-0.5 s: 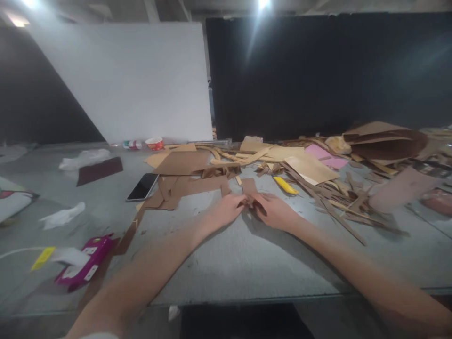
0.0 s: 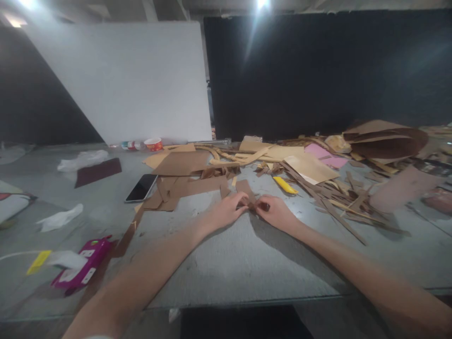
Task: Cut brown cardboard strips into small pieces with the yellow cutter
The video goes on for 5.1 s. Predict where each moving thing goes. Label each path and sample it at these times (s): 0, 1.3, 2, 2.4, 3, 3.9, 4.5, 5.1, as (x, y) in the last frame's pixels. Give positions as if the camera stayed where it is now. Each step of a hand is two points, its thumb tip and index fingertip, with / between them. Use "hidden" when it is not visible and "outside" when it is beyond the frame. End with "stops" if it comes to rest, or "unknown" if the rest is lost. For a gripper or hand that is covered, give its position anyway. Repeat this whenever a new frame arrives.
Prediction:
left hand: (248, 208)/(249, 203) (247, 210)/(258, 207) stops
right hand: (256, 207)/(255, 211) (261, 205)/(263, 210) (260, 220)/(261, 211) (258, 221)/(261, 213) (257, 223)/(258, 206) (269, 224)/(271, 228) (256, 225)/(258, 210) (256, 222)/(256, 206)

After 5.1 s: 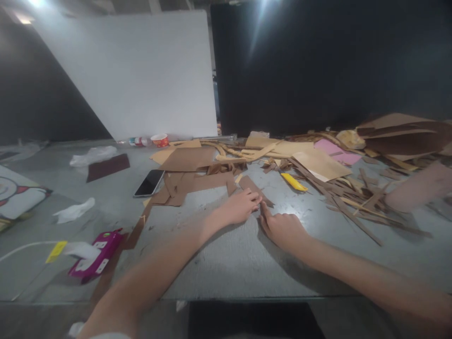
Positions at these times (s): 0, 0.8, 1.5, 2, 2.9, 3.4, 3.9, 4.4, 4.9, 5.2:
brown cardboard strip: (254, 189) (255, 190) (269, 193) (268, 192) (264, 188) (276, 194) (269, 196) (262, 189) stops
yellow cutter: (295, 183) (295, 183) (295, 183) (295, 183) (295, 183) (295, 183) (290, 179) (276, 181) (258, 196) (256, 197)
left hand: (258, 208)/(264, 203) (257, 207)/(263, 202) (257, 208)/(262, 203) (254, 213)/(259, 213) (253, 215)/(254, 221) (248, 207)/(256, 209) (254, 205)/(256, 208) (250, 199)/(253, 200) stops
right hand: (263, 219)/(263, 203) (276, 213)/(281, 220) (268, 213)/(265, 210) (269, 208)/(264, 201) (260, 207)/(253, 199) (265, 206)/(256, 195) (290, 183)/(294, 173) (283, 193)/(277, 177) (266, 212)/(259, 196) (265, 213)/(257, 197)

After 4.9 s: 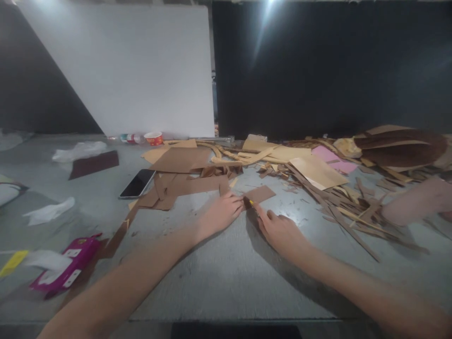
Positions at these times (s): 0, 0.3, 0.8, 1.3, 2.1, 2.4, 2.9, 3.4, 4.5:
yellow cutter: (252, 203) (251, 204) (250, 203) (250, 202) (249, 203) (249, 203) (251, 204) (251, 206) (254, 215)
right hand: (261, 220)/(254, 203) (259, 221)/(251, 204) (258, 218)/(251, 201) (258, 218)/(251, 201) (258, 217)/(251, 200) (257, 214)/(250, 198) (258, 214)/(251, 201) (260, 217)/(254, 203) (266, 233)/(259, 216)

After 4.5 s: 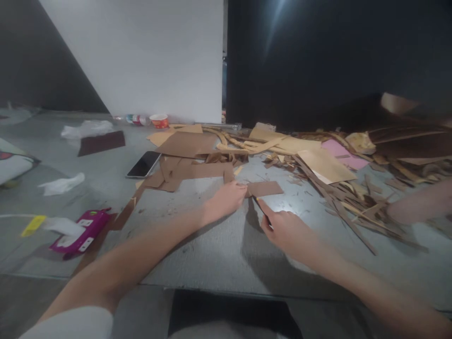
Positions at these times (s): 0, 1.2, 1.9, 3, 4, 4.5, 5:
brown cardboard strip: (264, 188) (268, 190) (267, 212) (258, 204) (256, 200) (259, 198) (261, 198)
yellow cutter: (256, 202) (282, 175) (292, 180) stops
left hand: (245, 195)/(249, 196) (247, 203)/(259, 195) (250, 215)/(265, 217) (245, 204)/(255, 210) (245, 205)/(253, 210) (244, 201)/(252, 203) (243, 203)/(255, 205)
right hand: (267, 220)/(260, 204) (286, 186)/(282, 173) (265, 205)/(253, 195) (260, 210)/(254, 209) (259, 211)/(256, 209) (261, 207)/(258, 212) (261, 203)/(258, 207)

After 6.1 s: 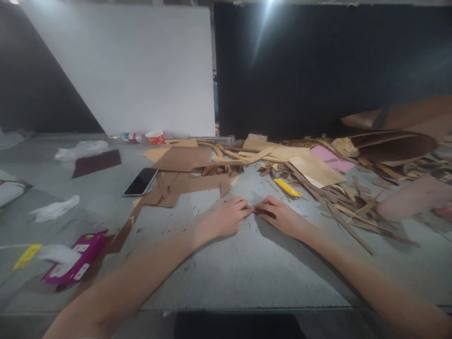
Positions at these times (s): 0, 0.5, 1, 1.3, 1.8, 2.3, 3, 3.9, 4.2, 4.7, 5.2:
left hand: (244, 216)/(254, 214) (243, 216)/(256, 212) (244, 213)/(253, 214) (244, 213)/(251, 217) (243, 212)/(254, 210) (241, 211)/(250, 212) (238, 208)/(246, 214) (240, 210)/(252, 213) (240, 211)/(249, 214) (243, 218)/(248, 216) (249, 224)/(255, 218)

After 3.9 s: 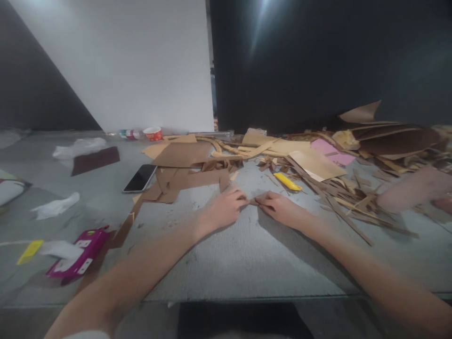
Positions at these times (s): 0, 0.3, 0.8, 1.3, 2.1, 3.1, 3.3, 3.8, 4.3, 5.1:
brown cardboard strip: (256, 202) (256, 202) (255, 202) (259, 201) (267, 200) (266, 200) (266, 199) (263, 199) (258, 201) (262, 204)
left hand: (240, 205)/(251, 207) (239, 206)/(249, 208) (242, 212)/(247, 210) (249, 218)/(255, 212) (249, 221)/(251, 217) (243, 215)/(248, 208) (241, 213)/(248, 205) (248, 204)/(248, 208) (254, 212)/(248, 211) (252, 211)/(252, 209)
right hand: (261, 205)/(253, 204) (261, 205)/(253, 203) (261, 206)/(253, 203) (260, 207)/(255, 208) (263, 213)/(266, 212) (264, 215)/(264, 208) (264, 215)/(263, 207) (261, 215)/(263, 211) (260, 212)/(266, 220) (263, 207)/(268, 216)

